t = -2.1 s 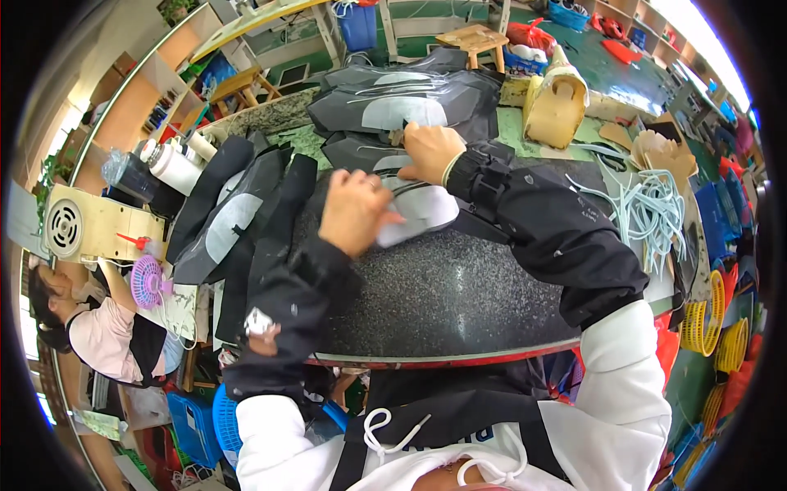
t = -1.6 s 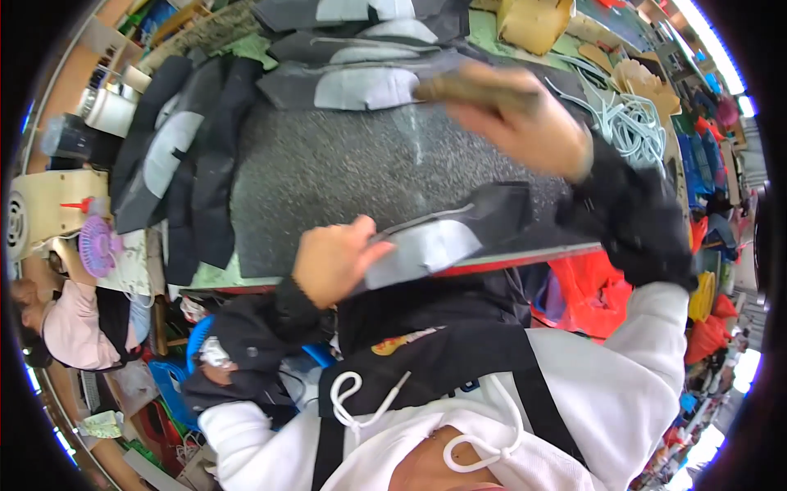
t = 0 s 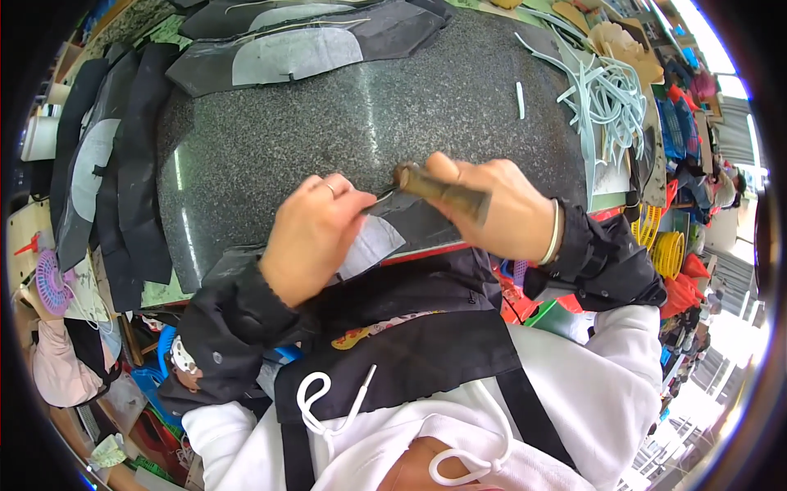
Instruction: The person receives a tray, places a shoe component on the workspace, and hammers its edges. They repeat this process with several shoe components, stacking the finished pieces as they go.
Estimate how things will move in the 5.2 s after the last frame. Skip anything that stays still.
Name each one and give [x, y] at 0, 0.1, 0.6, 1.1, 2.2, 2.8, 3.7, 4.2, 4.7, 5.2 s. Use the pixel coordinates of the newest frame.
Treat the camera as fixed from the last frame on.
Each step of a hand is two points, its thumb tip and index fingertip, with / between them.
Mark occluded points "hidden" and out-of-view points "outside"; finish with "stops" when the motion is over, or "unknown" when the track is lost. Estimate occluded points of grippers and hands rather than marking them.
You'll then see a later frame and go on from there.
hammer with wooden handle: [443, 193] [450, 174] [421, 215] [404, 212] [458, 181] [457, 201] [414, 208] [496, 172] [548, 197] [539, 173]
black shoe piece with grey patch: [359, 243] [347, 245] [344, 254] [352, 250] [409, 233] [451, 200] [433, 191] [435, 184] [86, 154] [94, 156]
black shoe piece with grey patch: [298, 56] [298, 56] [298, 56] [298, 56] [298, 56] [298, 56] [298, 56] [298, 56] [298, 56] [326, 97]
left hand: [364, 223]/[375, 199] [364, 228]/[374, 206] [336, 239]/[335, 213] [323, 246]/[327, 224] [353, 243]/[357, 235] [368, 228]/[379, 208] [345, 256]/[339, 237] [416, 252]/[405, 209] [118, 174]/[107, 148] [329, 107]/[294, 89]
right hand: [437, 199]/[426, 179] [433, 199]/[421, 178] [419, 231]/[403, 210] [395, 232]/[380, 203] [450, 185]/[443, 166] [460, 213]/[438, 192] [394, 229]/[378, 203] [478, 170]/[481, 174] [552, 176]/[547, 186] [521, 150]/[516, 131]

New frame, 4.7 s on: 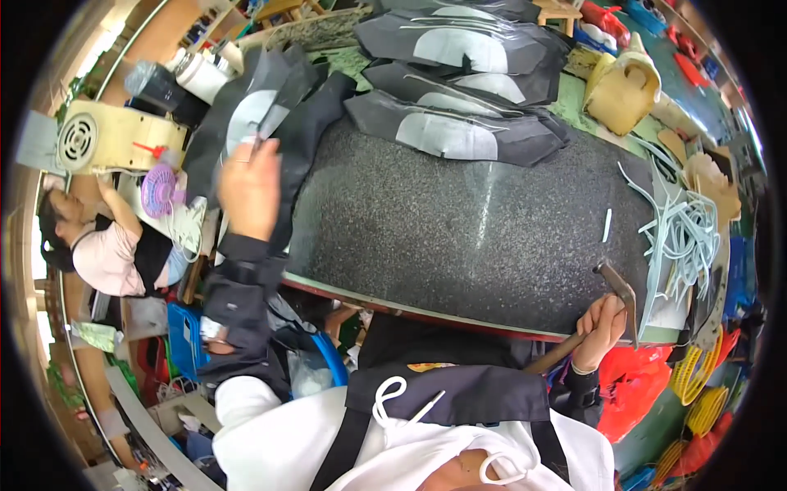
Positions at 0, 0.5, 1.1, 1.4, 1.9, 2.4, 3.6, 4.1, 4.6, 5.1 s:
hammer with wooden handle: [603, 313] [598, 287] [558, 140] [546, 317] [568, 267] [564, 251] [464, 307] [504, 262] [558, 280] [516, 291]
black shoe piece with grey patch: [448, 135] [461, 178] [477, 301] [459, 296] [467, 297] [446, 290] [431, 310] [462, 303] [513, 306] [506, 306]
left hand: [282, 154]/[282, 130] [461, 187]/[441, 163] [472, 301]/[470, 271] [491, 279]/[492, 255] [516, 265]/[517, 260] [492, 287]/[504, 268] [412, 292]/[423, 281] [428, 293]/[433, 286] [453, 303]/[469, 287] [427, 296]/[451, 283]
right hand: [612, 295]/[605, 303] [590, 265]/[591, 248] [533, 159]/[535, 138] [527, 324]/[530, 303] [558, 274]/[554, 252] [549, 265]/[546, 245] [464, 305]/[450, 287] [488, 277]/[484, 257] [526, 306]/[519, 278] [499, 308]/[491, 283]

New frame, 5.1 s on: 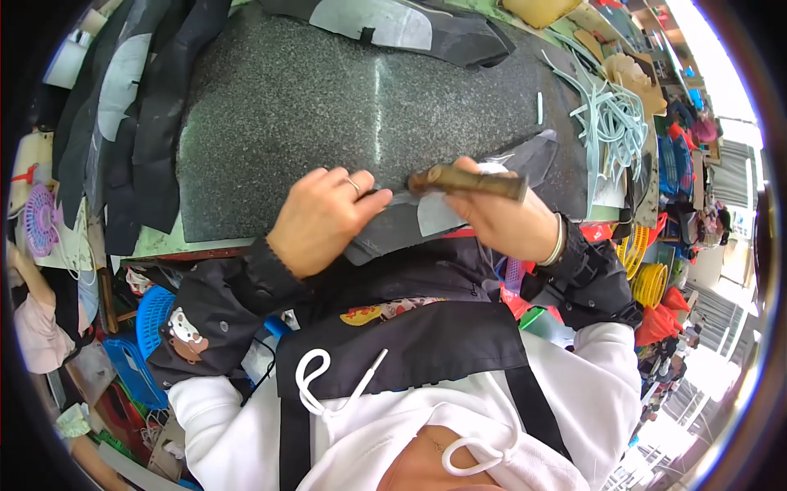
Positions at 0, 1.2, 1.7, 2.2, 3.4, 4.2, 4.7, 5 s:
hammer with wooden handle: [470, 183] [426, 189] [540, 170] [552, 169] [512, 217] [530, 157] [495, 184] [476, 198]
black shoe piece with grey patch: [457, 203] [460, 195] [479, 183] [114, 68] stops
black shoe piece with grey patch: [371, 22] [371, 22] [371, 22] [371, 22] [409, 215] [394, 210] [415, 218] [405, 225]
left hand: [362, 214]/[387, 190] [358, 220]/[362, 201] [436, 217]/[459, 172] [224, 49]/[221, 13] [467, 163]/[468, 158] [445, 196]/[458, 176] [414, 203]/[418, 187] [392, 209]/[399, 187]
right hand: [454, 207]/[438, 179] [413, 207]/[409, 187] [537, 149]/[534, 164] [556, 148]/[553, 158] [501, 223]/[495, 196] [511, 180]/[502, 161] [489, 203]/[483, 186] [476, 210]/[460, 185]

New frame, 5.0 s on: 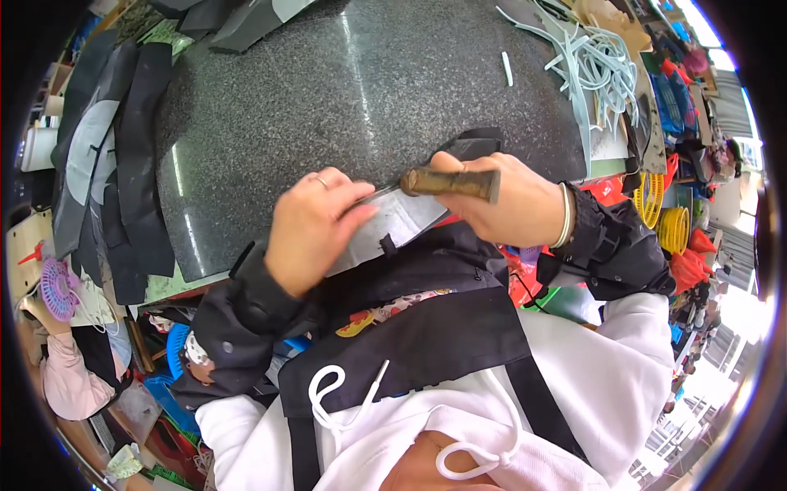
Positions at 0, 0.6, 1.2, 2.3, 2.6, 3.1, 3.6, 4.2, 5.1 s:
hammer with wooden handle: [450, 184] [409, 214] [473, 188] [393, 225] [370, 211] [495, 123] [551, 168] [548, 167] [348, 36]
black shoe piece with grey patch: [384, 227] [367, 242] [423, 207] [425, 191] [421, 189] [415, 159] [67, 142] stops
left hand: [366, 215]/[367, 191] [330, 236]/[336, 218] [383, 202]/[385, 184] [320, 233]/[314, 214] [321, 245]/[311, 225] [364, 192]/[367, 162] [241, 15]/outside unknown
right hand: [453, 197]/[430, 175] [423, 208]/[384, 195] [468, 190]/[457, 165] [394, 234]/[365, 213] [363, 231]/[352, 213] [476, 112]/[469, 112] [553, 143]/[551, 147] [548, 148]/[548, 132] [381, 54]/[378, 25]

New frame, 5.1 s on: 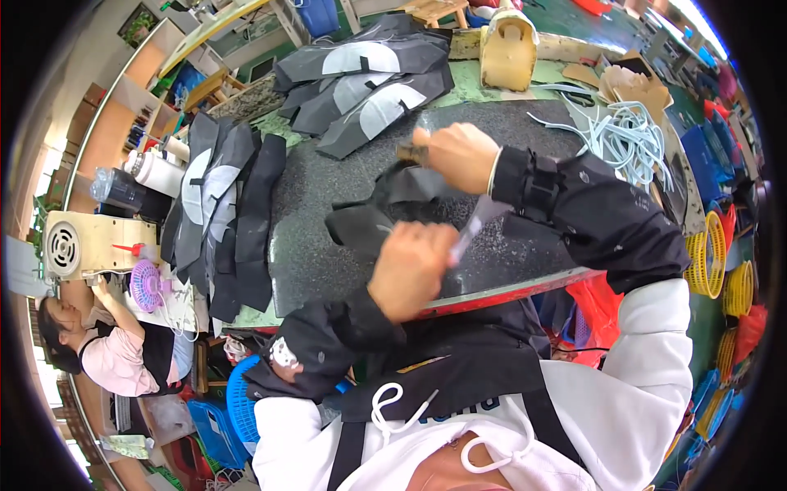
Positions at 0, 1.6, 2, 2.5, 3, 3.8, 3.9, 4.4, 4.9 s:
hammer with wooden handle: [416, 153] [523, 228] [502, 266] [486, 276] [456, 296] [514, 251] [520, 252] [482, 274] [463, 266]
black shoe piece with grey patch: [467, 233] [428, 289] [427, 300] [437, 301] [422, 307] [482, 275] [484, 271] [496, 264] [481, 264]
black shoe piece with grey patch: [424, 184] [444, 140] stops
left hand: [451, 267]/[450, 240] [463, 269]/[471, 255] [446, 282]/[453, 265] [421, 292]/[422, 273] [403, 301]/[403, 288] [451, 273]/[456, 262] [443, 279]/[450, 265] [420, 288]/[428, 274] [406, 296]/[401, 278]
right hand: [440, 167]/[435, 144] [515, 235]/[506, 221] [499, 267]/[489, 247] [484, 278]/[469, 259] [456, 290]/[438, 273] [506, 269]/[494, 249] [510, 269]/[499, 252] [484, 281]/[462, 264] [453, 288]/[443, 273]

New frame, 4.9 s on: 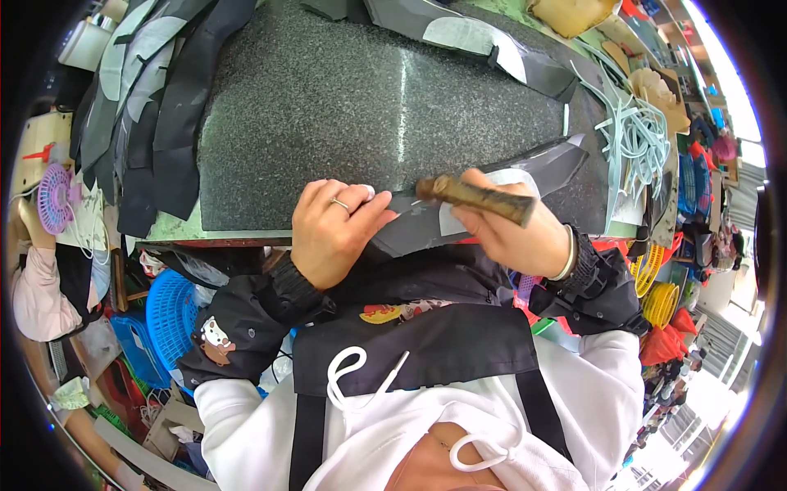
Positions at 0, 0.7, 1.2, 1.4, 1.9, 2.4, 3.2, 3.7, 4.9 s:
hammer with wooden handle: [477, 200] [577, 175] [586, 211] [580, 210] [591, 206] [573, 192] [519, 203] [536, 177] [533, 186]
black shoe piece with grey patch: [486, 199] [491, 193] [143, 63] stops
black shoe piece with grey patch: [477, 43] [477, 43] [477, 43] [490, 30] [423, 200] [418, 214] [425, 225] [430, 226] [477, 209]
left hand: [385, 216]/[386, 193] [459, 216]/[458, 192] [319, 59]/[335, 12] [464, 33]/[505, 6] [428, 227]/[446, 173] [494, 168]/[498, 155] [457, 196]/[474, 173] [423, 210]/[441, 188] [447, 199]/[459, 186]
right hand: [457, 222]/[449, 201] [559, 163]/[553, 157] [590, 202]/[587, 199] [585, 198]/[584, 194] [575, 206]/[577, 197] [549, 210]/[549, 191] [522, 196]/[514, 172] [516, 197]/[511, 178] [522, 198]/[511, 179]

